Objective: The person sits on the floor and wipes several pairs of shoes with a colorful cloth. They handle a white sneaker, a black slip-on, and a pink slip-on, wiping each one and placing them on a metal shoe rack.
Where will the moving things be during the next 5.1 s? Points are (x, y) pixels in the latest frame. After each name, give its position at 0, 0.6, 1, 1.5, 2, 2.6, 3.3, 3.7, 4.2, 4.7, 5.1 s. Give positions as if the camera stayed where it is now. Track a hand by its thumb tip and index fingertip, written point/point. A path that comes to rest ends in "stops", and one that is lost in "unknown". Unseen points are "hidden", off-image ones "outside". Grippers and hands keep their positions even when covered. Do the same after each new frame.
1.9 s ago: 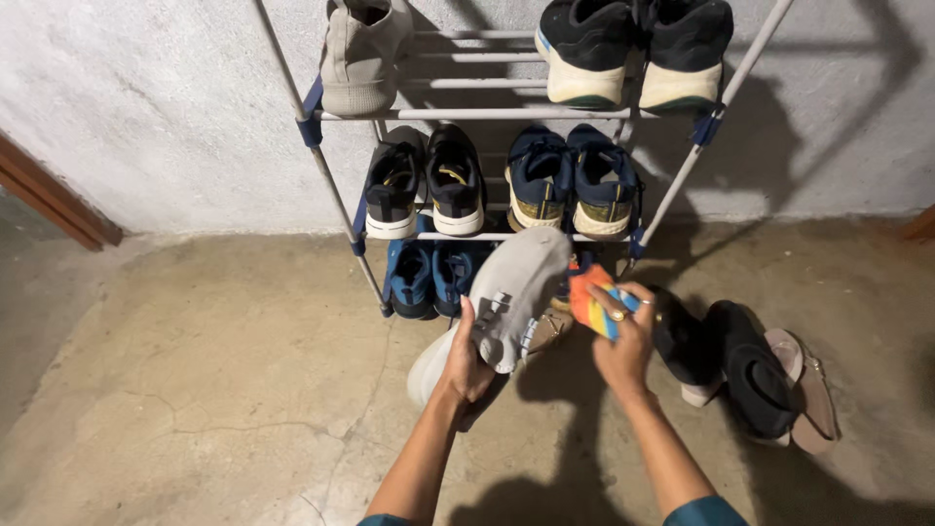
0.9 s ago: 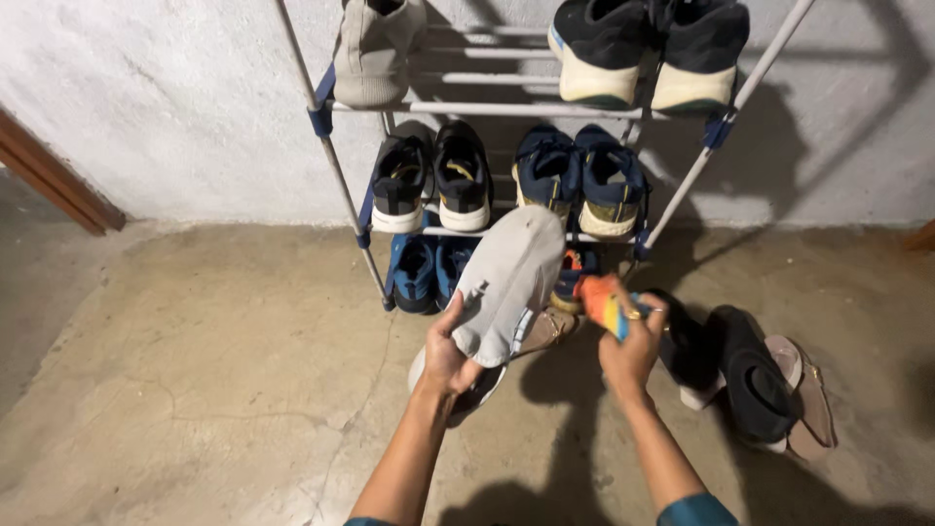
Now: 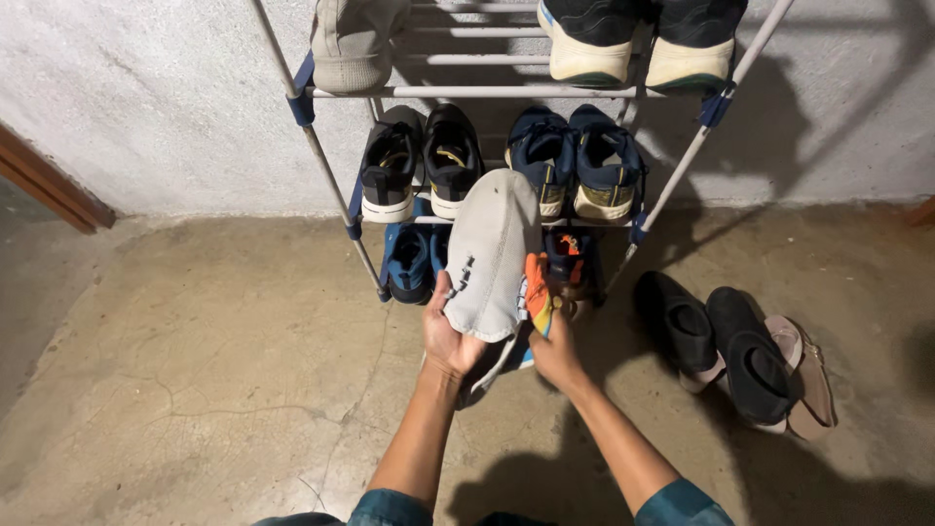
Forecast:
light grey knit sneaker: (488, 275) (500, 281) (500, 283) (469, 341) (471, 346) (460, 348) (451, 344) (452, 342) (464, 327) (511, 300) (496, 298)
colorful striped cloth: (538, 300) (588, 282) (493, 345) (571, 318) (565, 308) (526, 327) (524, 317) (521, 320) (583, 315) (590, 265) (547, 281)
left hand: (441, 272)/(484, 256) (455, 271)/(503, 263) (443, 274)/(501, 272) (533, 335)/(537, 316) (530, 343)/(534, 321) (520, 345)/(524, 320) (516, 350)/(520, 322) (520, 344)/(523, 317) (505, 351)/(507, 341) (482, 282)/(523, 279) (461, 279)/(508, 267)
right hand: (534, 329)/(538, 289) (593, 310)/(600, 270) (511, 366)/(478, 332) (585, 331)/(566, 286) (587, 321)/(566, 298) (551, 348)/(516, 312) (553, 346)/(523, 304) (540, 346)/(507, 314) (595, 338)/(581, 294) (584, 291)/(608, 230) (549, 320)/(556, 257)

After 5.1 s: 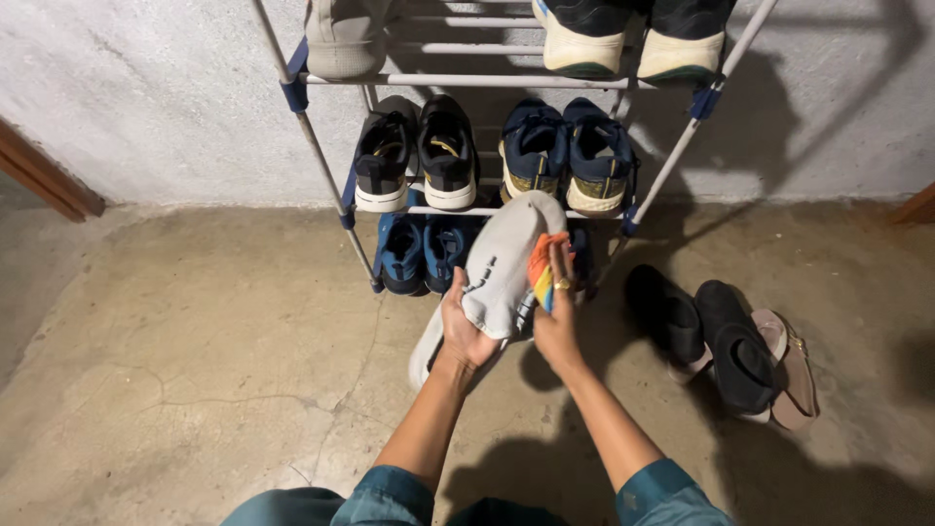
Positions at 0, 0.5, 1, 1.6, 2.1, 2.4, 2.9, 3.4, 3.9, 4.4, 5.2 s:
light grey knit sneaker: (494, 285) (481, 278) (470, 269) (475, 315) (475, 326) (471, 324) (491, 309) (476, 277) (484, 288) (456, 265) (483, 298)
colorful striped cloth: (545, 269) (522, 307) (549, 318) (570, 268) (563, 270) (554, 269) (540, 269) (547, 290) (524, 273) (519, 331) (530, 263)
left hand: (459, 265)/(507, 255) (443, 267)/(485, 252) (414, 256)/(471, 238) (518, 323)/(523, 300) (497, 326)/(518, 301) (514, 343)/(517, 314) (495, 291)/(528, 287) (416, 267)/(479, 259) (431, 268)/(493, 260) (383, 262)/(446, 237) (472, 280)/(504, 277)
right hand: (546, 307)/(554, 244) (510, 347)/(519, 279) (539, 329)/(538, 299) (570, 277)/(565, 242) (548, 303)/(535, 269) (571, 296)/(551, 261) (551, 299)/(530, 254) (551, 309)/(527, 284) (557, 303)/(532, 266) (539, 341)/(511, 302) (535, 277)/(544, 249)

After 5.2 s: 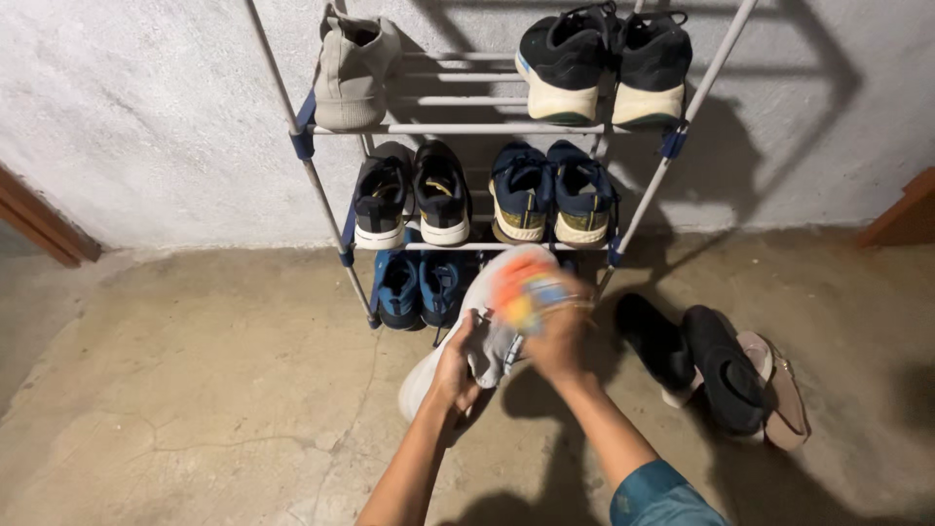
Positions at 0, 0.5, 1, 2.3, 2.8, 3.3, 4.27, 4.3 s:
light grey knit sneaker: (479, 329) (487, 306) (450, 291) (456, 276) (416, 289) (431, 296) (435, 303) (435, 305)
colorful striped cloth: (524, 294) (526, 292) (527, 346) (495, 318) (511, 371) (500, 344) stops
left hand: (468, 312)/(499, 308) (440, 294)/(483, 281) (392, 298)/(434, 269) (441, 297)/(476, 280) (399, 296)/(429, 278) (412, 294)/(441, 275) (410, 295)/(431, 273) (410, 295)/(432, 273)
right hand: (529, 307)/(537, 280) (534, 324)/(529, 275) (519, 368)/(524, 335) (512, 339)/(489, 294) (514, 374)/(494, 357) (521, 361)/(498, 339) (519, 360)/(492, 313) (516, 361)/(488, 314)

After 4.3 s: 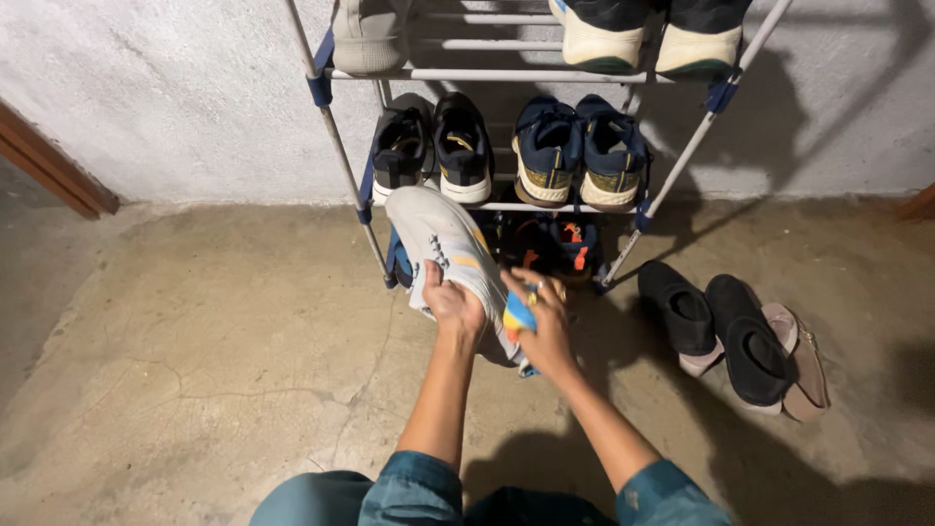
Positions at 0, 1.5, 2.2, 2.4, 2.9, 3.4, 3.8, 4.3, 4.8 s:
light grey knit sneaker: (450, 269) (525, 349) (501, 314) (488, 323) (475, 335) (471, 343) (475, 343) (475, 328) (510, 319)
colorful striped cloth: (519, 314) (549, 283) (515, 339) (520, 353) (521, 339) (505, 338) (518, 344) (496, 337) (536, 319)
left hand: (425, 258)/(447, 236) (509, 337)/(524, 342) (484, 314)/(505, 308) (475, 323)/(490, 315) (450, 343)/(468, 333) (450, 350)/(467, 343) (449, 354)/(465, 347) (458, 338)/(474, 330) (490, 333)/(511, 324)
right hand: (532, 327)/(506, 278) (556, 308)/(554, 282) (527, 359)/(501, 333) (527, 365)/(516, 335) (522, 363)/(523, 333) (506, 362)/(506, 325) (528, 367)/(521, 335) (511, 356)/(500, 324) (543, 334)/(524, 309)

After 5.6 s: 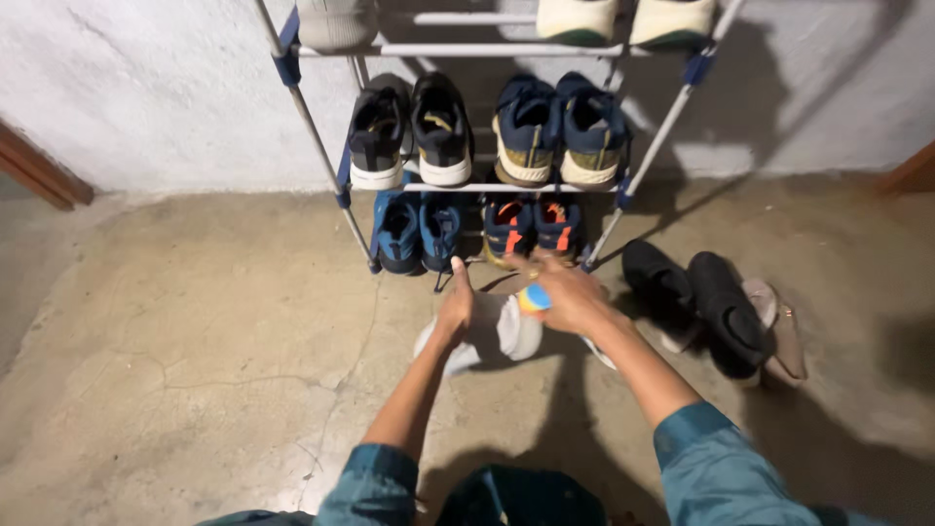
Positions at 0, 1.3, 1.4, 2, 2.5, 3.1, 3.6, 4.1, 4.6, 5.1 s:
light grey knit sneaker: (485, 330) (505, 17) (495, 12) (465, 15) (453, 13) outside stops
colorful striped cloth: (535, 300) (563, 140) (544, 126) (484, 84) (467, 80) (525, 111) (672, 271) (800, 374) (737, 355) (731, 339)
black slip-on shoe: (728, 314) (728, 314) (728, 314) (728, 314) (728, 314) (728, 314) (728, 314) (728, 314) (731, 308) (742, 266)
left hand: (457, 265)/(473, 288) (432, 25)/outside (405, 21)/outside outside outside (453, 37)/outside (590, 270)/(582, 231) (659, 349)/(656, 316) (675, 352)/(670, 322) (690, 299)/(695, 312)
right hand: (535, 313)/(515, 257) (530, 68)/(566, 45) (517, 58)/(553, 33) (495, 44)/(504, 20) (463, 42)/(490, 16) (513, 71)/(525, 43) (690, 240)/(698, 237) (832, 351)/(838, 353) (721, 363)/(745, 348) (743, 307)/(763, 305)

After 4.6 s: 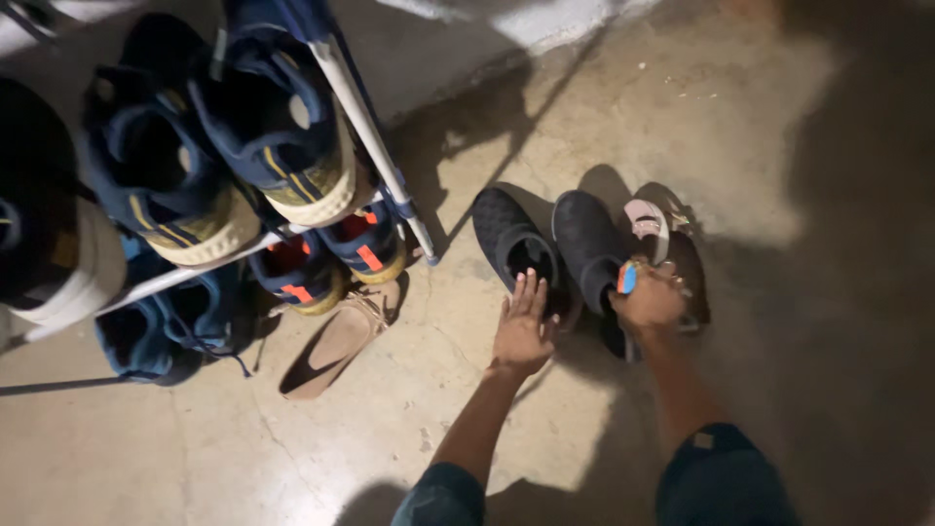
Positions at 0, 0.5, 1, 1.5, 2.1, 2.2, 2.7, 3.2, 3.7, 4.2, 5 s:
colorful striped cloth: (630, 279) (612, 284) (474, 325) (312, 407) (189, 446) (192, 440) (10, 462) (173, 437) (188, 448) (152, 458) (119, 484)
black slip-on shoe: (596, 266) (584, 230) (382, 345) (203, 428) outside outside outside outside outside outside outside
left hand: (553, 318)/(539, 278) (532, 292)/(548, 297) (338, 322)/(375, 311) (251, 352)/(252, 341) (125, 434)/(208, 408) (103, 449)/(194, 431) outside outside outside outside/(11, 400) (69, 489)/(143, 435)
right hand: (614, 295)/(638, 265) (617, 237)/(642, 224) (444, 324)/(460, 306) (265, 401)/(276, 336) (239, 461)/(158, 437) (234, 456)/(152, 439) (89, 472)/outside (213, 455)/(172, 454) (234, 442)/(138, 440) (219, 470)/(122, 483) (184, 474)/(95, 483)

